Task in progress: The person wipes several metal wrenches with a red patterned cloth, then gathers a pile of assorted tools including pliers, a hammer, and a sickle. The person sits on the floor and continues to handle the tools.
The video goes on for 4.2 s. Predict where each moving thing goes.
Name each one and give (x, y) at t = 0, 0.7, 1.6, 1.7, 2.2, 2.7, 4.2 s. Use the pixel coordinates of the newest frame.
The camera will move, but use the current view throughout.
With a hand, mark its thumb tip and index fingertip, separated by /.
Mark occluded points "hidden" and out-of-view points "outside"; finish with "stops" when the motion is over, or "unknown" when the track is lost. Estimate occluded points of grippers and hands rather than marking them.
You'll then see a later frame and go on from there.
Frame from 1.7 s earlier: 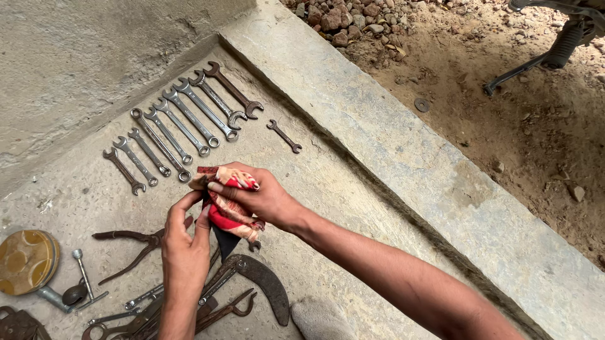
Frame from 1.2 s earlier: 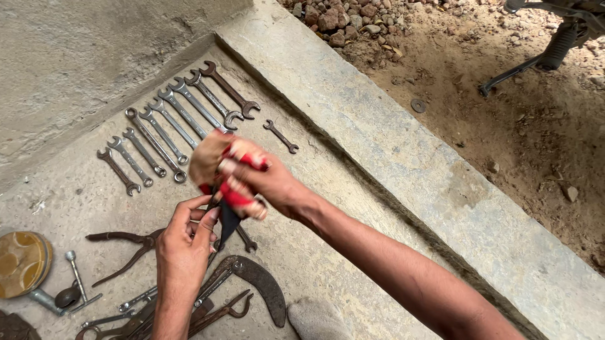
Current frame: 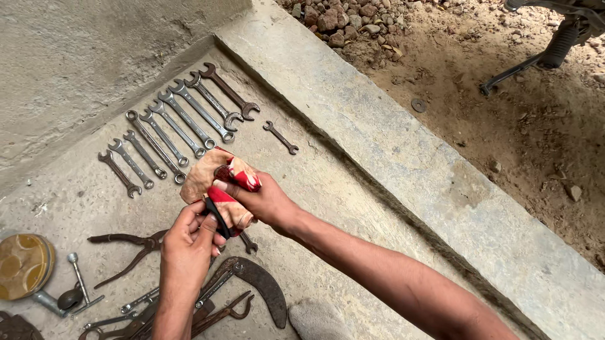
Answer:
red patterned cloth: (219, 189) (237, 163) (238, 149) (227, 160) (221, 175) (224, 169) (215, 147)
dark open-ended wrench: (208, 208) (220, 204) (214, 196) (209, 203) (200, 215) (207, 214) (196, 187)
left hand: (215, 216)/(212, 200) (212, 217)/(232, 214) (204, 214)/(216, 204) (191, 210)/(208, 202) (165, 207)/(212, 201) (171, 213)/(212, 203) (172, 184)/(199, 191)
right hand: (222, 186)/(219, 179) (251, 153)/(250, 154) (233, 180)/(228, 147) (235, 193)/(215, 167) (232, 198)/(206, 183) (242, 205)/(212, 192) (218, 182)/(200, 151)

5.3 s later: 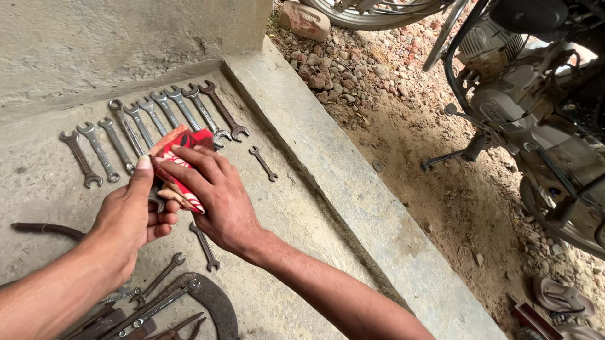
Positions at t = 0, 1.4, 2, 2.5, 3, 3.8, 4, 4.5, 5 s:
red patterned cloth: (180, 162) (179, 175) (202, 167) (191, 178) (187, 190) (177, 196) (179, 192) (191, 188) (171, 187)
dark open-ended wrench: (157, 193) (155, 206) (175, 191) (167, 216) (157, 231) (155, 233) (154, 234) (148, 222) (140, 210)
left hand: (143, 164)/(168, 196) (147, 178)/(167, 206) (175, 200)/(178, 192) (173, 195)/(179, 198) (169, 208)/(171, 215) (161, 209)/(169, 230) (167, 203)/(176, 219) (188, 188)/(196, 210) (132, 181)/(155, 203)
right hand: (189, 197)/(161, 161) (180, 209)/(159, 181) (200, 190)/(180, 162) (192, 209)/(171, 177) (197, 218)/(165, 192) (199, 229)/(159, 202) (194, 223)/(162, 197) (196, 214)/(169, 185) (169, 214)/(149, 180)

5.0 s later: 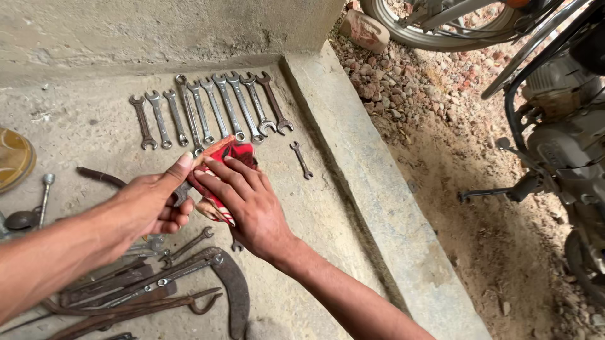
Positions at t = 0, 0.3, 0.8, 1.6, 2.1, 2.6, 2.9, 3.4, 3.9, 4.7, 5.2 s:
red patterned cloth: (219, 175) (200, 159) (185, 171) (239, 181) (282, 186) (303, 213) (302, 204) (297, 193) (293, 188) (297, 183) (280, 210)
dark open-ended wrench: (184, 190) (165, 190) (150, 199) (204, 172) (259, 161) (281, 161) (282, 160) (295, 154) (297, 161) (295, 152) (296, 158)
left hand: (184, 161)/(197, 187) (164, 153)/(181, 189) (141, 165)/(163, 195) (189, 174)/(207, 185) (261, 183)/(259, 184) (282, 174)/(279, 171) (281, 176)/(274, 159) (294, 175)/(285, 161) (284, 175)/(294, 162) (280, 184)/(289, 169) (269, 190)/(273, 171)
right hand: (211, 200)/(203, 164) (204, 194)/(174, 161) (186, 214)/(158, 181) (244, 180)/(246, 148) (292, 171)/(288, 172) (302, 186)/(309, 184) (300, 186)/(312, 168) (298, 187)/(306, 178) (290, 189)/(304, 179) (303, 179)/(301, 164) (280, 212)/(282, 189)

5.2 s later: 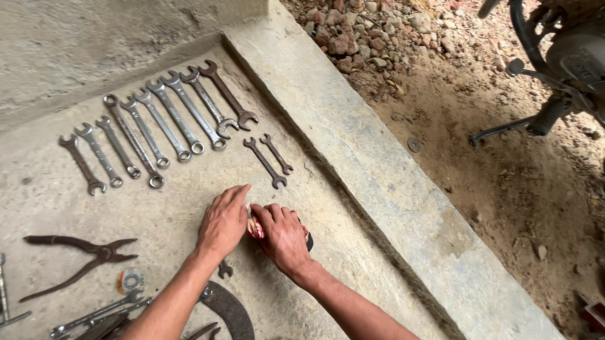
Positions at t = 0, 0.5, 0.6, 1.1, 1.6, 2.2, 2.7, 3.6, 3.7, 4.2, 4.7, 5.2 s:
red patterned cloth: (257, 229) (268, 212) (270, 211) (271, 214) (232, 246) (241, 250) (266, 207) (226, 201) (220, 205) (202, 229) (185, 222) (207, 205)
dark open-ended wrench: (223, 266) (223, 266) (223, 266) (223, 266) (223, 266) (222, 246) (213, 224) (185, 235) (181, 238) (170, 244) (162, 261) (184, 249)
left hand: (243, 207)/(242, 184) (234, 216)/(225, 193) (242, 210)/(235, 188) (245, 212)/(240, 191) (198, 252)/(185, 255) (222, 250)/(211, 249) (211, 241)/(206, 217) (141, 246)/(184, 232) (136, 243)/(187, 231) (138, 243)/(175, 235) (136, 248)/(171, 257) (142, 253)/(187, 246)
right hand: (260, 231)/(254, 206) (278, 198)/(272, 178) (274, 199)/(272, 179) (274, 199)/(274, 178) (224, 253)/(224, 220) (236, 254)/(233, 221) (280, 195)/(272, 190) (209, 231)/(212, 194) (208, 239)/(202, 205) (209, 255)/(183, 242) (194, 254)/(176, 232) (203, 239)/(186, 224)

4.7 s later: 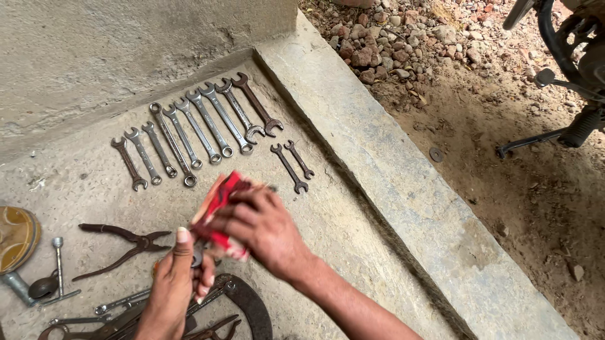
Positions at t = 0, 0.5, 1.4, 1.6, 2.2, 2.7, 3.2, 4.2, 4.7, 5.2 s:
red patterned cloth: (222, 212) (240, 198) (269, 195) (253, 209) (259, 198) (230, 213) (240, 222) (258, 198) (263, 194) (243, 214)
dark open-ended wrench: (201, 246) (223, 238) (212, 233) (228, 239) (236, 240) hidden hidden (233, 230) (236, 223) (224, 248)
left hand: (182, 232)/(209, 244) (187, 236)/(222, 235) (188, 238)/(205, 227) (219, 252)/(221, 223) (224, 248)/(236, 247) (201, 243)/(214, 237) (205, 245)/(219, 240) stops
right hand: (229, 240)/(215, 219) (236, 229)/(223, 213) (280, 185)/(274, 179) (271, 197)/(259, 202) (263, 200)/(259, 190) (236, 239)/(214, 227) (246, 247)/(219, 236) (255, 229)/(244, 205) (260, 222)/(245, 196) (252, 242)/(227, 224)

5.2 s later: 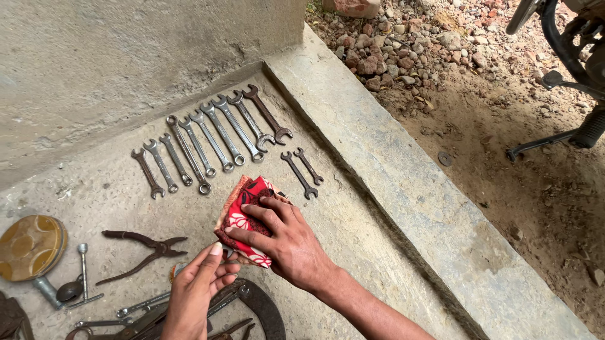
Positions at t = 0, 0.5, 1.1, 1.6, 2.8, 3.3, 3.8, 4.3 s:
red patterned cloth: (248, 219) (250, 224) (234, 232) (230, 229) (231, 233) (190, 220) (180, 224) (228, 206)
dark open-ended wrench: (230, 249) (226, 252) (209, 258) (215, 250) (216, 252) hidden hidden hidden
left hand: (215, 251)/(226, 246) (214, 253)/(225, 247) (190, 265)/(200, 259) (203, 259)/(212, 254) (205, 269)/(216, 263) (171, 252)/(186, 245) (158, 242)/(176, 239) (206, 236)/(218, 230)
right hand: (257, 247)/(232, 229) (264, 254)/(236, 234) (231, 269)/(215, 247) (241, 261)/(222, 237) (236, 257)/(219, 231) (210, 249)/(177, 232) (209, 240)/(163, 232) (245, 234)/(219, 212)

